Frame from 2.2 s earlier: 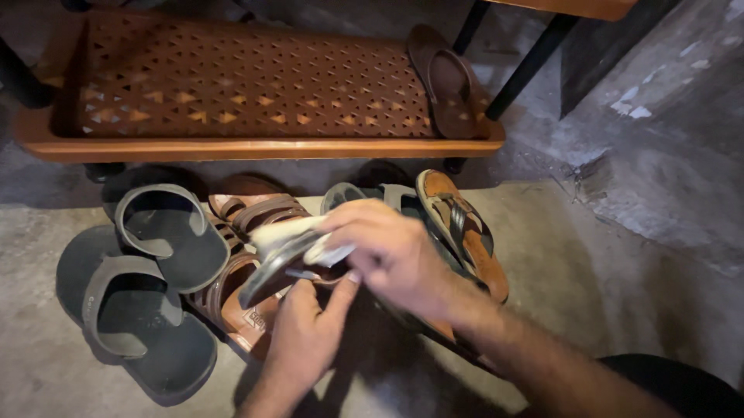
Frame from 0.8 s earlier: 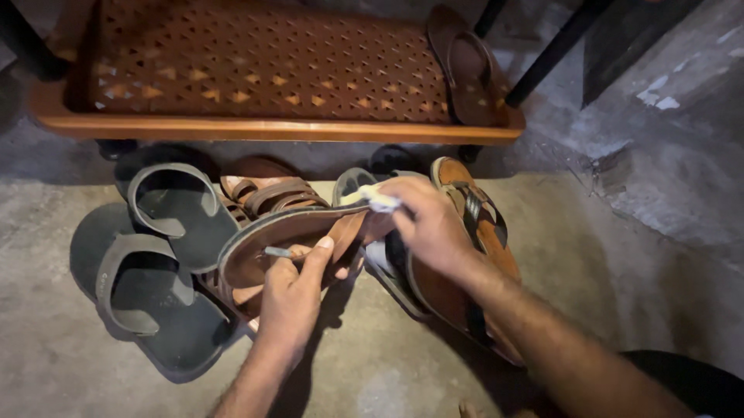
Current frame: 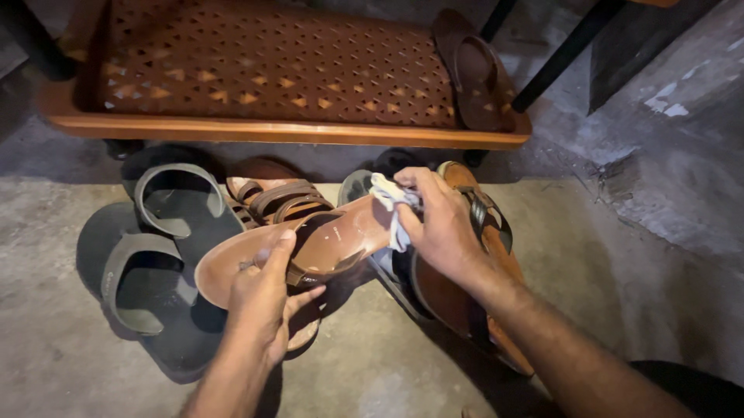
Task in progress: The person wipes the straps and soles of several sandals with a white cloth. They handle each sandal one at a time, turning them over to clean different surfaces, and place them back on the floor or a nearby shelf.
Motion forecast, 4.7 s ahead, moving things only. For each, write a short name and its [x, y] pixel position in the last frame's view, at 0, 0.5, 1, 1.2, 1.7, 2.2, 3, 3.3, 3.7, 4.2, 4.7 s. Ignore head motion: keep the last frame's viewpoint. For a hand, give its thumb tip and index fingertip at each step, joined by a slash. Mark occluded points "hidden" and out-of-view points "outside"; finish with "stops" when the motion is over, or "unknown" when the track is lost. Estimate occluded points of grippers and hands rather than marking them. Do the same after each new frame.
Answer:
brown thong sandal: [302, 248] [303, 248] [303, 250] [309, 246] [305, 247] [307, 246] [303, 243] [291, 246] [284, 248] [293, 242] [313, 230]
white cloth: [394, 204] [380, 201] [373, 221] [382, 223] [382, 222] [388, 220] [365, 212] [364, 215] [357, 231] [358, 218] [389, 215]
left hand: [285, 236]/[293, 239] [291, 236]/[305, 241] [296, 237]/[312, 245] [303, 238]/[318, 247] [302, 236]/[316, 248] [306, 236]/[321, 246] [302, 233]/[317, 248] [292, 234]/[300, 231] [293, 236]/[305, 240] [298, 232]/[317, 248] [325, 244]/[321, 263]
right hand: [402, 205]/[403, 179] [376, 232]/[370, 221] [371, 248]/[358, 241] [388, 227]/[383, 212] [389, 222]/[383, 201] [392, 211]/[404, 196] [378, 228]/[373, 216] [390, 208]/[385, 197] [391, 212]/[389, 202] [380, 236]/[370, 217] [366, 267]/[349, 255]

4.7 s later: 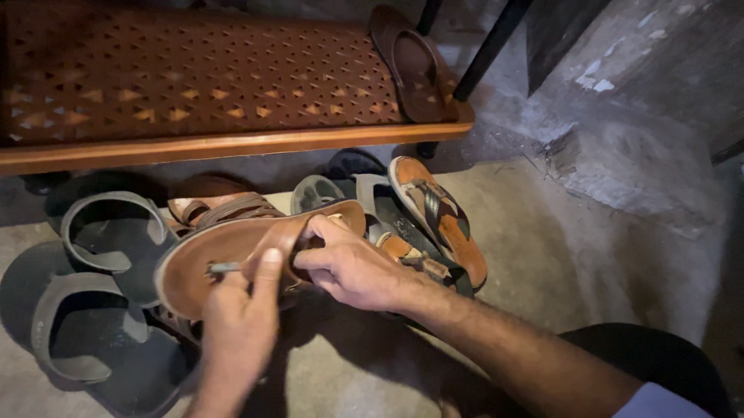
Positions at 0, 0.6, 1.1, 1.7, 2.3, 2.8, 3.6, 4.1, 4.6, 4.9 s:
brown thong sandal: [258, 247] [241, 250] [190, 242] [222, 285] [236, 307] [254, 307] [255, 281] [263, 280] [253, 262] [240, 294]
white cloth: [335, 222] [291, 244] [293, 243] [298, 280] [301, 242] [304, 277] [301, 274] [311, 286] [323, 261] [318, 290]
left hand: [271, 260]/[272, 280] [248, 248]/[276, 254] [204, 236]/[217, 233] [262, 259]/[225, 279] [258, 287]/[237, 288] [276, 294]/[265, 295] [292, 297]/[269, 283] [302, 303]/[286, 278] [262, 252]/[273, 273] [244, 272]/[259, 275]
right hand: [318, 277]/[298, 268] [296, 262]/[294, 245] [316, 227]/[324, 218] [307, 279]/[301, 268] [319, 226]/[310, 207] [293, 308]/[286, 287] [308, 288]/[299, 268] [311, 289]/[290, 266] [321, 253]/[314, 244] [320, 288]/[310, 271]

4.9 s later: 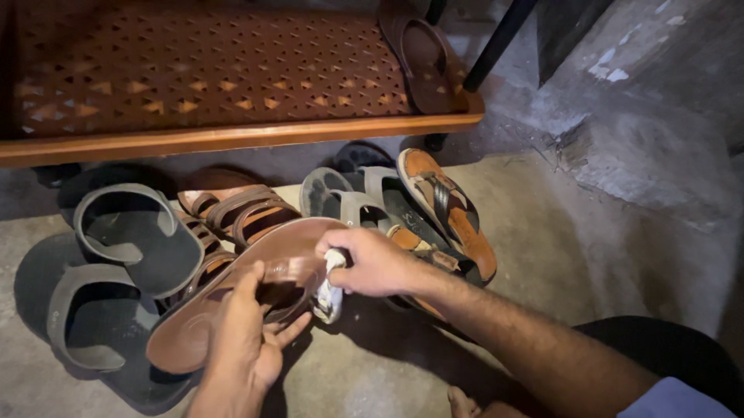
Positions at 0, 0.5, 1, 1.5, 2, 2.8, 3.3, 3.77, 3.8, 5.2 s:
brown thong sandal: [253, 284] [238, 274] [228, 272] [235, 272] [227, 272] [238, 265] [202, 256] [237, 251] [238, 253] [254, 282]
white cloth: [330, 282] [327, 237] [303, 223] [333, 220] [328, 220] [348, 220] [361, 207] [357, 201] [358, 203] [353, 216]
left hand: [258, 264]/[272, 266] [274, 262]/[272, 259] [287, 264]/[275, 270] [284, 260]/[275, 268] [271, 262]/[271, 277] [251, 260]/[254, 260] [245, 247]/[247, 241] [276, 247]/[280, 234] [279, 248]/[282, 234] [322, 273]/[311, 279]
right hand: [332, 280]/[322, 263] [332, 237]/[329, 209] [305, 260]/[286, 252] [320, 253]/[301, 239] [337, 231]/[322, 216] [323, 262]/[322, 251] [371, 186]/[373, 181] [370, 183]/[368, 172] [367, 186]/[363, 175] [353, 213]/[349, 204]

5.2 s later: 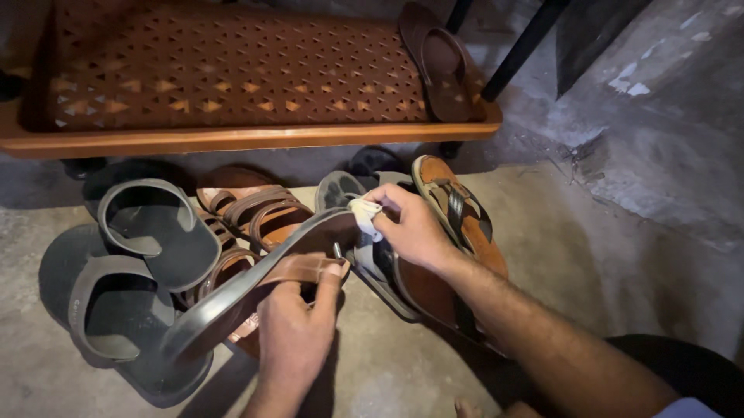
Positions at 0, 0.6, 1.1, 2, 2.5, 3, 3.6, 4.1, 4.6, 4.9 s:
brown thong sandal: [267, 276] [263, 231] [284, 230] [244, 208] [201, 226] [196, 219] [203, 203] [260, 167] [386, 111] [411, 95]
white cloth: [366, 217] [338, 209] [338, 214] [328, 255] [343, 223] [330, 247] [342, 254] [327, 274] [341, 268] [341, 268]
left hand: [334, 271]/[322, 277] [263, 247]/[264, 232] [254, 249]/[270, 219] [270, 244]/[265, 240] [208, 255]/[208, 240] [184, 245]/[179, 234] [219, 235]/[208, 238] [279, 258]/[247, 259] [422, 172]/[399, 145] [447, 130]/[424, 106]
right hand: [366, 214]/[362, 205] [347, 221]/[349, 201] [347, 231]/[350, 209] [334, 275]/[332, 258] [352, 240]/[355, 226] [345, 242]/[341, 224] [323, 278]/[318, 248] [363, 226]/[353, 222] [453, 157]/[443, 155] [470, 130]/[468, 127]

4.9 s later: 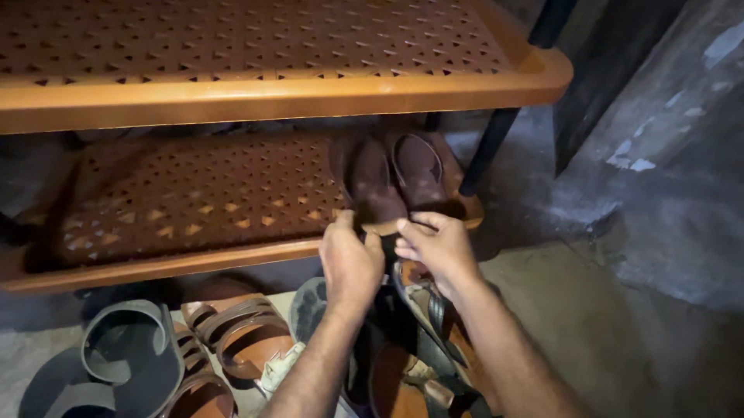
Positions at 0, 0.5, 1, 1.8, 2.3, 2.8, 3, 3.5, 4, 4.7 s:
brown thong sandal: [367, 182] [360, 171] [332, 173] stops
white cloth: [282, 372] [282, 372] [282, 372] [282, 372] outside outside [271, 365] [276, 358] outside [260, 387]
gray flip-flop with lettered strap: [320, 319] [320, 319] [320, 319] [320, 319] [320, 319] [320, 319] [320, 319] [276, 348] [198, 366] [216, 384]
left hand: [372, 228]/[349, 206] [369, 225]/[354, 213] [378, 236]/[365, 218] outside/[176, 417] outside/[211, 416] outside/[204, 408] outside/[180, 402] outside/[187, 417] outside/[152, 411] [167, 412]/[212, 392]
right hand: [403, 223]/[406, 217] [393, 248]/[402, 207] [384, 256]/[392, 211] [284, 374]/[284, 343] outside outside/[205, 417] [257, 382]/[263, 358] [255, 375]/[252, 368] outside [242, 414]/[260, 396]

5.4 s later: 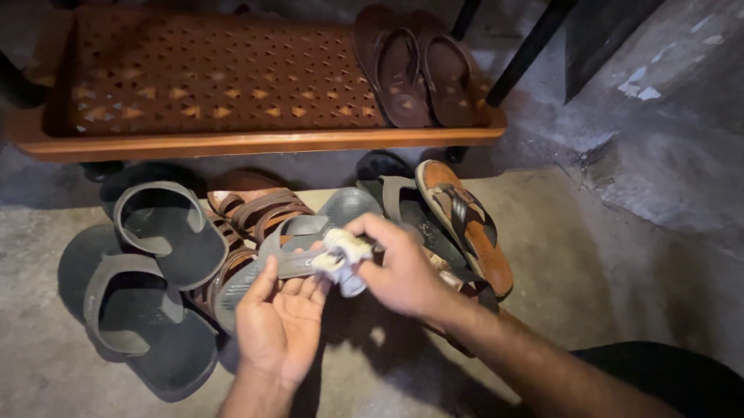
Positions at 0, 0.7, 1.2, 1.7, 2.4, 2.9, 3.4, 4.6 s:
white cloth: [343, 258] [361, 261] [339, 256] [336, 255] [347, 259] [354, 262] stops
left hand: [268, 258]/[296, 247] [234, 263]/[282, 241] [233, 262]/[283, 242] [284, 261]/[300, 246] [267, 254]/[300, 236] [263, 258]/[299, 235] [273, 263]/[316, 244] [283, 260]/[316, 240]
right hand: [355, 259]/[342, 243] [363, 254]/[358, 237] [329, 289]/[331, 242] [351, 266]/[330, 226] [355, 260]/[342, 236] [354, 267]/[352, 248] [354, 263]/[349, 246] [354, 269]/[355, 250]

